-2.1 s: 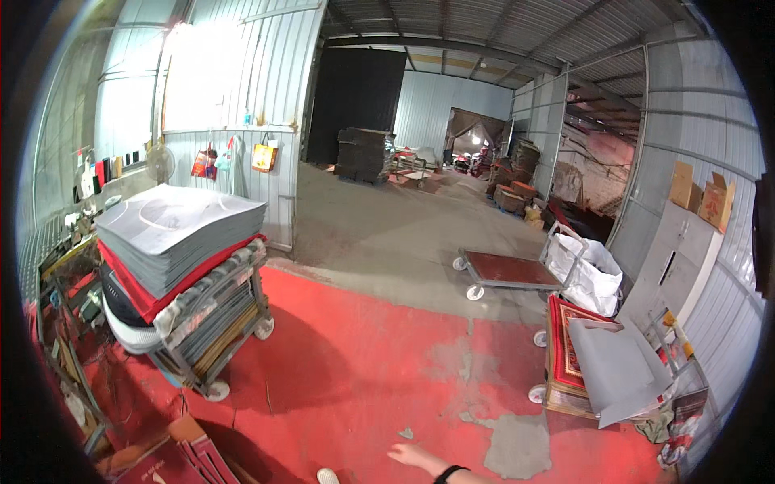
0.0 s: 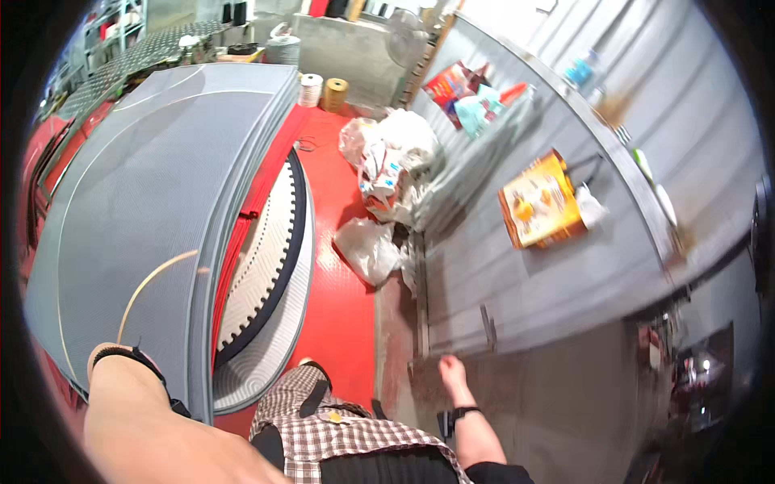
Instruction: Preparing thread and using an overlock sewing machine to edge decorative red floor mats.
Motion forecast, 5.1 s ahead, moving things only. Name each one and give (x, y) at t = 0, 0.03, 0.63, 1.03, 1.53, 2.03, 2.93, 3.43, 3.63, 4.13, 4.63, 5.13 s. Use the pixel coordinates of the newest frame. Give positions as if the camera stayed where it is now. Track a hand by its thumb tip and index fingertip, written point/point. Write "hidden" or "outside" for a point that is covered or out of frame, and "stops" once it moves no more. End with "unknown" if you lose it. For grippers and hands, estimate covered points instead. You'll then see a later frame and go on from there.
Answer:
black scissors: hidden hidden hidden (243, 47) (243, 47) (243, 47) (259, 38) (279, 29) (280, 27) (284, 29) (281, 13) (268, 9)
right hand: (438, 364)/(439, 360) (438, 340)/(440, 334) (408, 254)/(409, 259) (385, 155)/(389, 160) (321, 61)/(319, 62) (270, 41)/(269, 43) (265, 46)/(262, 44) (285, 36)/(282, 33) (287, 33)/(284, 31) (292, 35)/(288, 32) (284, 17)/(277, 17) (272, 8)/(266, 18)

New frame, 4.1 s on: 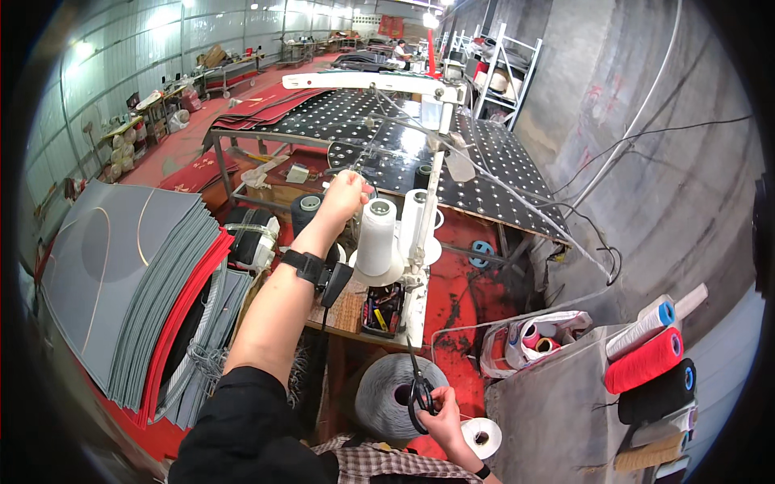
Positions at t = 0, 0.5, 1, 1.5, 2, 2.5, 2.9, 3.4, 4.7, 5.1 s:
black scissors: (418, 384) (411, 356) (388, 303) (385, 285) (466, 426) (480, 367) (389, 317) (385, 306) stops
left hand: (359, 177)/(364, 184) (381, 166)/(385, 171) (341, 222)/(344, 228) (333, 237)/(339, 238) (304, 351)/(307, 354) (311, 382)/(314, 384) (302, 394)/(306, 395) (323, 369)/(328, 369) (430, 408)/(438, 410) (438, 408)/(446, 409)
right hand: (419, 410)/(433, 395) (405, 375)/(410, 347) (402, 313)/(382, 319) (386, 284)/(384, 307) (441, 448)/(487, 408) (456, 393)/(503, 354) (388, 331)/(403, 328) (368, 338)/(364, 333) (451, 431)/(446, 422) (452, 427)/(451, 421)

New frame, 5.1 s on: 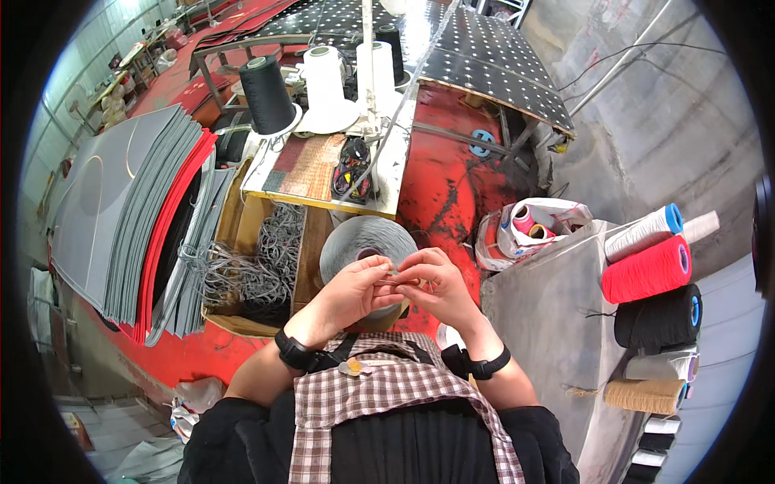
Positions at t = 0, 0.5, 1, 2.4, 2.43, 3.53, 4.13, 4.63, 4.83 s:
left hand: (386, 264)/(396, 267) (341, 258)/(355, 256) (422, 266)/(450, 251) (433, 256)/(438, 257) (433, 257)/(436, 258) (423, 273)/(421, 270) (421, 276)/(425, 276) (418, 290)/(423, 285) (416, 293)/(423, 285)
right hand: (402, 291)/(400, 282) (400, 244)/(398, 243) (445, 279)/(445, 274) (445, 279)/(447, 276) (449, 280)/(451, 274) (440, 278)/(438, 279) (441, 272)/(435, 273) (431, 284)/(433, 279) (430, 284)/(434, 282)

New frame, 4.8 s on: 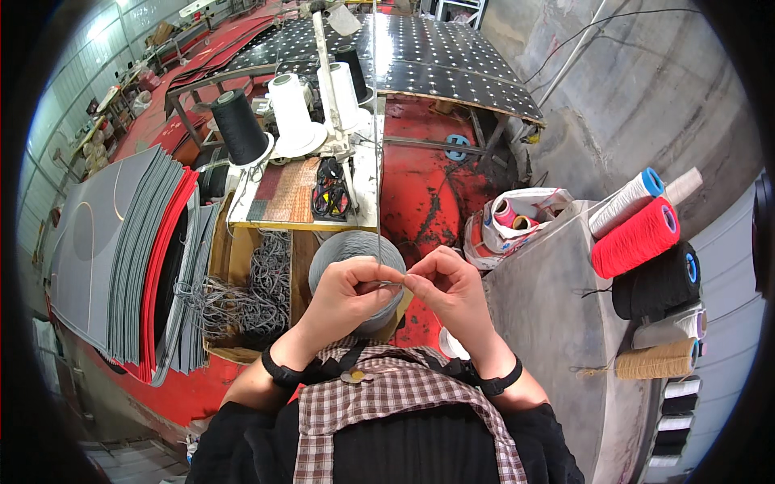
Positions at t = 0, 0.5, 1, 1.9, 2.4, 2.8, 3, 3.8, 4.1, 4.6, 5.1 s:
large grey yarn spool: (356, 277) (356, 277) (356, 277) (480, 376) (489, 401) (490, 405) (501, 392) stops
red yarn spool: (634, 237) (634, 237) (634, 237) (634, 237) (634, 237) (634, 237) (634, 237) (550, 259) (396, 276) (348, 275) (352, 265)
left hand: (396, 292)/(402, 283) (388, 287)/(388, 283) (283, 297)/(290, 278) (299, 227)/(314, 219) (372, 263)/(378, 250) (385, 268)/(392, 249) (367, 264)/(373, 240) (346, 280)/(352, 247) (276, 289)/(278, 259) (236, 290)/(235, 262) (240, 287)/(238, 252)
right hand: (408, 282)/(413, 279) (403, 276)/(436, 288) (372, 273)/(390, 236) (494, 394)/(539, 388) (495, 411)/(523, 422) (501, 411)/(527, 421) (564, 351)/(578, 349) (570, 297)/(568, 271) (418, 299)/(411, 280) (355, 272)/(363, 267) (404, 226)/(403, 228)

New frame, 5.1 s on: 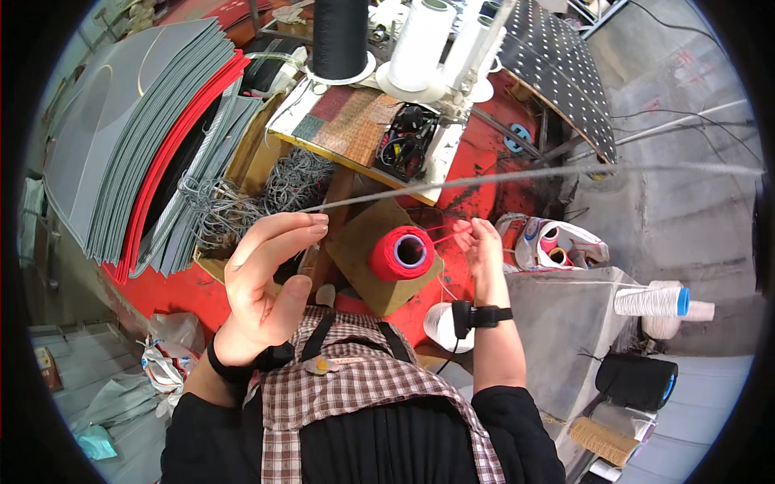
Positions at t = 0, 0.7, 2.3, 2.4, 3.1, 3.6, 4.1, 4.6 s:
left hand: (300, 280)/(315, 234) (463, 315)/(488, 308) (393, 268)/(396, 250) (393, 269)/(396, 250) (444, 337)/(447, 334) (453, 351)/(468, 324) (415, 323)/(419, 320) (385, 319)/(392, 310)
right hand: (471, 221)/(469, 222) (490, 265)/(489, 267) (553, 365)/(555, 367) (551, 364)/(553, 367) (493, 338)/(489, 331) (455, 340)/(459, 334) (496, 300)/(476, 284) (478, 288)/(476, 279)

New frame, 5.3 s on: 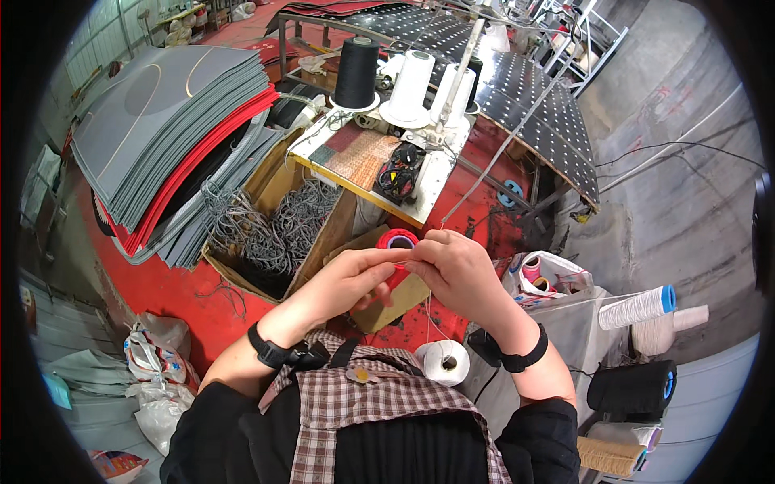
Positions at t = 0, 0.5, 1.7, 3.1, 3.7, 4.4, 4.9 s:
left hand: (393, 276)/(405, 274) (408, 272)/(413, 271) (391, 272)/(400, 271) (402, 276)/(405, 274) (391, 260)/(396, 260) (395, 267)/(402, 266) (402, 285)/(410, 277)
right hand: (415, 262)/(419, 255) (420, 260)/(430, 260) (403, 282)/(400, 280) (422, 264)/(423, 257) (407, 272)/(410, 272) (413, 266)/(410, 265) (416, 274)/(413, 275)

